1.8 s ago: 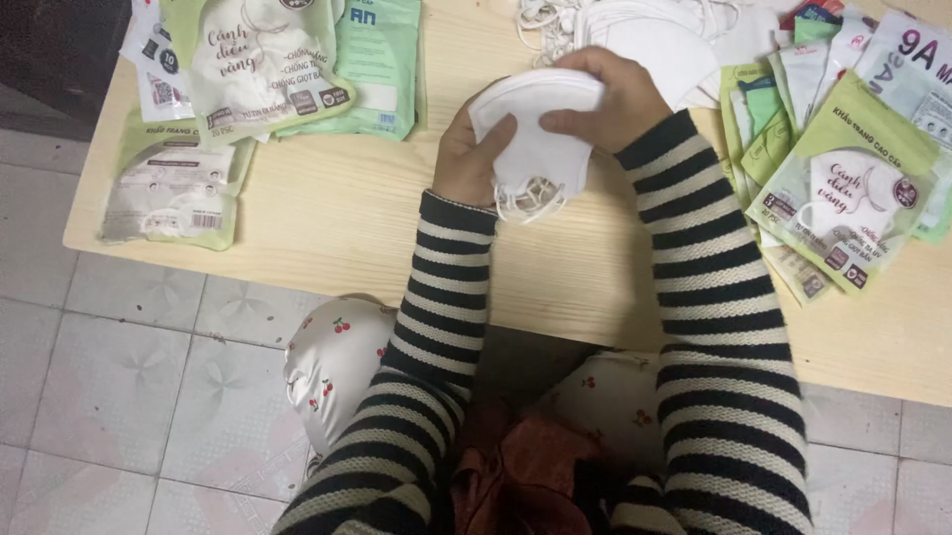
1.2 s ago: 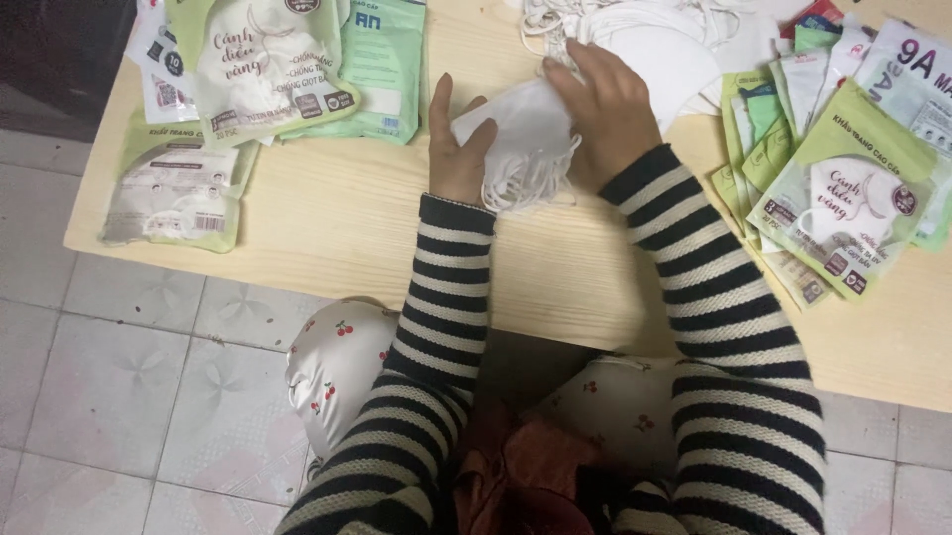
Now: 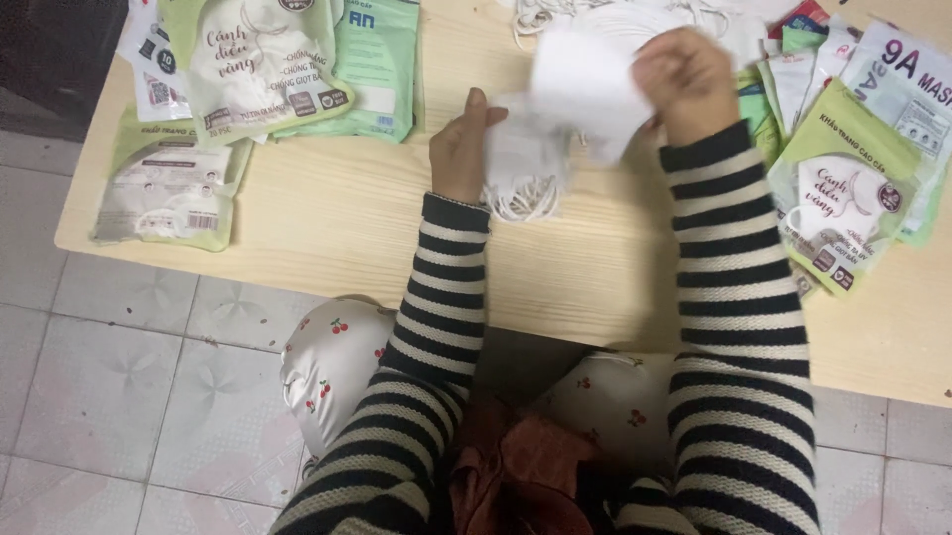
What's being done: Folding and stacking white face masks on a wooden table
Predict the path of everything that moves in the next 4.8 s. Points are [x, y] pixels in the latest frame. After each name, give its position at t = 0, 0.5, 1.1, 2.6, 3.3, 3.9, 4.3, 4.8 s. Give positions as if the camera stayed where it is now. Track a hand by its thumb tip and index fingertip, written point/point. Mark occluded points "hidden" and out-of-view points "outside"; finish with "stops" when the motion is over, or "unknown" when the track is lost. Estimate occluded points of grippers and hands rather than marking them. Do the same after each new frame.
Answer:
stack of white face masks: [524, 155] [516, 147] [520, 143] [518, 154] [539, 154] [515, 147] [501, 169] [498, 172]
left hand: [477, 93]/[507, 114] [482, 129]/[461, 86] [450, 88]/[498, 97] [435, 89]/[456, 92] [526, 143]/[535, 110] [475, 93]/[507, 76] [467, 89]/[489, 128] [468, 92]/[479, 135]
right hand: [634, 62]/[638, 61] [545, 167]/[530, 98] [551, 110]/[525, 120] [515, 153]/[515, 146] [556, 168]/[564, 91] [505, 173]/[525, 147] [512, 200]/[513, 161] [514, 195]/[511, 170]

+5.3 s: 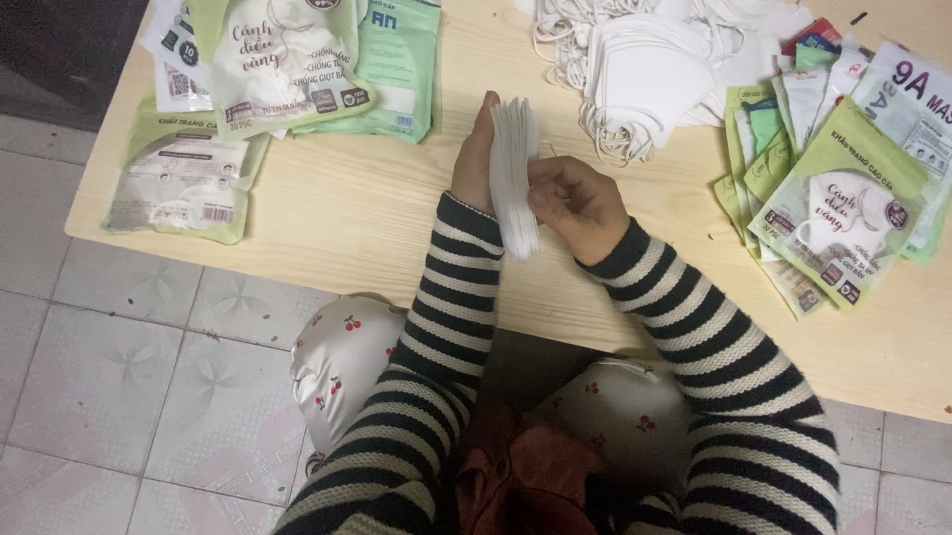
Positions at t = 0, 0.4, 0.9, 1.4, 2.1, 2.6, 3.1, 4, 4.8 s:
stack of white face masks: [515, 177] [516, 187] [516, 196] [515, 196] [520, 193] [509, 195] [513, 192] [513, 192] [522, 188]
left hand: [490, 95]/[500, 138] [499, 98]/[506, 135] [501, 105]/[516, 142] [504, 103]/[526, 142] [502, 101]/[550, 115] [499, 103]/[504, 136] [503, 101]/[510, 130] [507, 106]/[520, 135] [513, 102]/[505, 131]
right hand: [533, 193]/[523, 176] [544, 189]/[537, 170] [539, 194]/[534, 170] [524, 214]/[534, 166] [537, 203]/[540, 158] [534, 201]/[536, 164] [506, 233]/[518, 187] [508, 226]/[520, 179] [522, 205]/[528, 169]

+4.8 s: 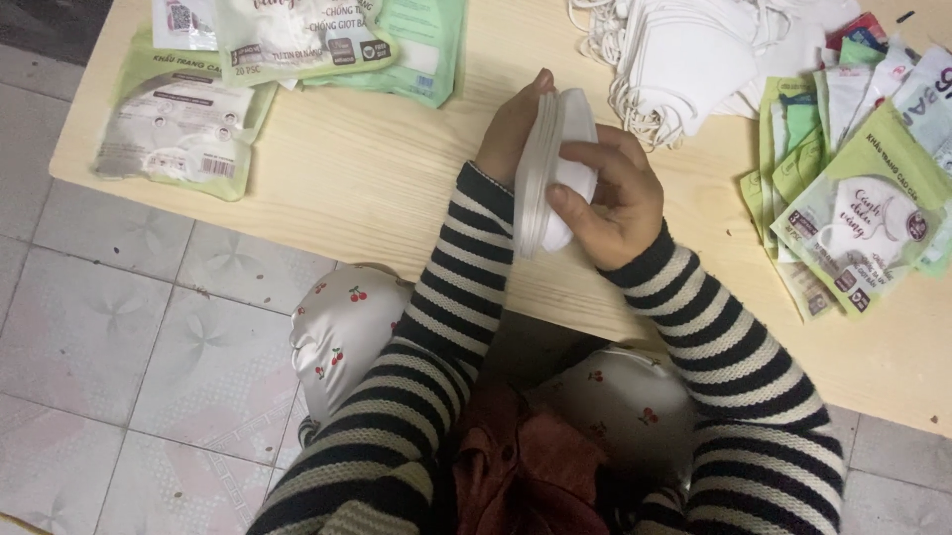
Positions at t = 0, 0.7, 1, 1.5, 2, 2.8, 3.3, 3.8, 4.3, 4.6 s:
stack of white face masks: [552, 169] [548, 168] [548, 171] [549, 172] [546, 174] [544, 175] [547, 176] [549, 174] [553, 170] [542, 109]
left hand: [550, 74]/[537, 105] [536, 71]/[541, 100] [540, 72]/[546, 103] [540, 73]/[537, 113] [537, 75]/[537, 107] [536, 76]/[534, 113] [539, 74]/[537, 112] [544, 76]/[544, 102] [548, 74]/[545, 105] [547, 76]/[559, 106]
right hand: [554, 188]/[565, 150] [564, 170]/[559, 138] [558, 182]/[563, 138] [536, 207]/[560, 141] [546, 197]/[556, 144] [562, 187]/[571, 133] [541, 197]/[553, 151] [564, 183]/[580, 125] [556, 185]/[559, 159] [563, 124]/[542, 116]

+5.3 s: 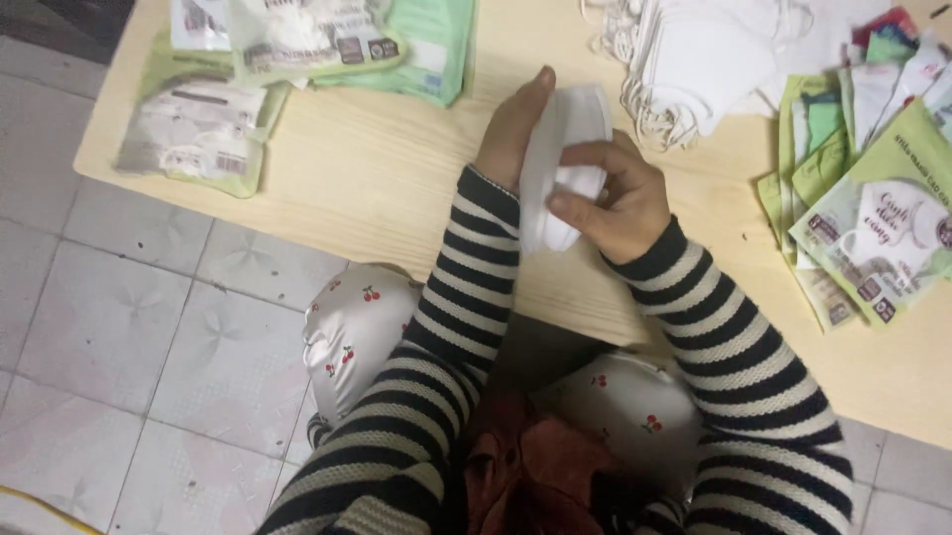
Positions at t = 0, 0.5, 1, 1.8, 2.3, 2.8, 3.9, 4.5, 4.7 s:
stack of white face masks: [561, 168] [557, 170] [557, 172] [558, 172] [594, 155] [688, 106] [583, 106] [512, 110] [534, 118]
light green mask pouch: [885, 220] [885, 220] [885, 220] [885, 220] [885, 220] [885, 220] [869, 181] [575, 229] [575, 229]
left hand: [549, 69]/[566, 95] [548, 69]/[539, 108] [551, 77]/[539, 108] [543, 69]/[557, 93] [568, 79]/[562, 96] [644, 163]/[650, 145] [580, 141]/[563, 108] [508, 136]/[504, 146] [531, 137]/[515, 111]
right hand: [550, 196]/[564, 159] [573, 185]/[567, 154] [552, 196]/[564, 151] [557, 188]/[567, 146] [605, 155]/[673, 74] [723, 141]/[763, 111] [785, 230]/[800, 219] [706, 182]/[703, 192] [663, 225]/[659, 214]

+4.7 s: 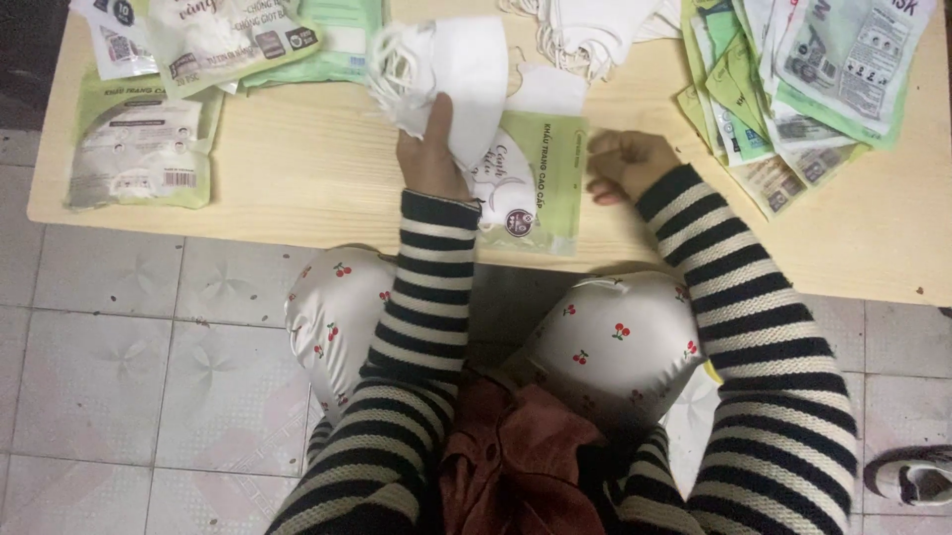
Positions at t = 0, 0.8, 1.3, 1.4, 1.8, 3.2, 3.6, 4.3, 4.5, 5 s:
stack of white face masks: [446, 82] [444, 93] [567, 139] [586, 185] [613, 112] [556, 150] [543, 149] hidden hidden hidden
light green mask pouch: [513, 181] [513, 181] [513, 181] [513, 181] [513, 181] [459, 149] [439, 133] [444, 186] [433, 215] [161, 228]
left hand: [445, 98]/[430, 82] [448, 100]/[431, 99] [551, 160]/[548, 145] [572, 196]/[574, 183] [520, 123]/[512, 115] [517, 161]/[513, 138] [512, 156]/[511, 137] [471, 215]/[426, 162] [355, 218]/[280, 155] [105, 272]/[74, 288]
right hand: [593, 161]/[588, 153] [576, 158]/[587, 131] [607, 119]/[590, 104] [587, 163]/[572, 137] [603, 131]/[630, 88] [559, 163]/[556, 130] [534, 175]/[534, 144] [464, 190]/[455, 163] [439, 193]/[427, 167] [477, 164]/[462, 146]

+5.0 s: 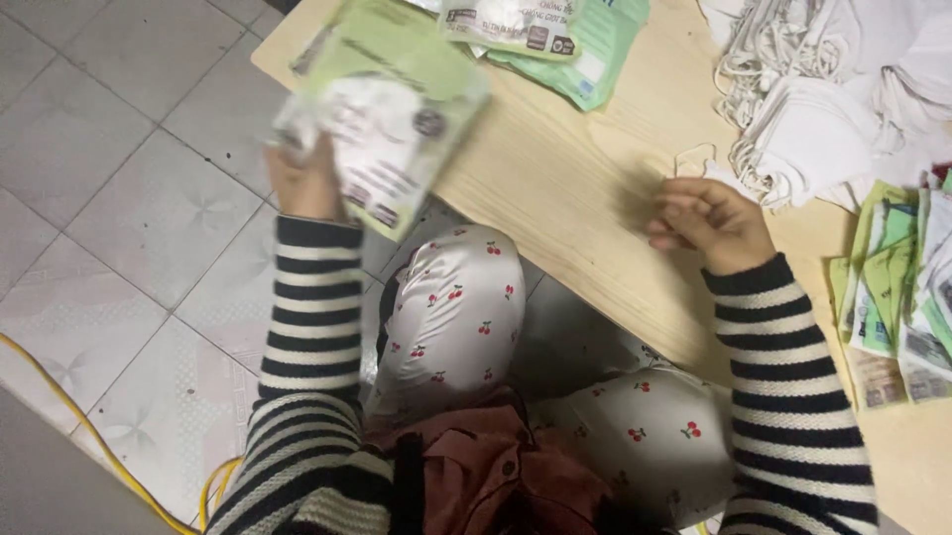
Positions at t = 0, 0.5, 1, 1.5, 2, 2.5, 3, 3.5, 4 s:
light green mask pouch: [379, 119] [385, 45] [430, 23] stops
small bunch of white face masks: hidden [840, 124] [840, 124] [825, 134] [754, 157] [713, 183] [708, 191] [714, 207] [703, 213]
left hand: [330, 128]/[291, 126] [342, 32]/[245, 21] [768, 23]/[774, 6] [722, 98]/[716, 100] [723, 101]/[720, 102] [708, 143]/[719, 154] [705, 152]/[706, 167] [712, 146]/[729, 150] [724, 164]/[728, 174]
right hand: [667, 212]/[660, 190] [677, 213]/[675, 194] [854, 149]/[889, 136] [809, 156]/[879, 133] [802, 137]/[816, 141] [733, 169]/[752, 149] [712, 175]/[748, 151] [739, 179]/[753, 176] [723, 174]/[739, 171]

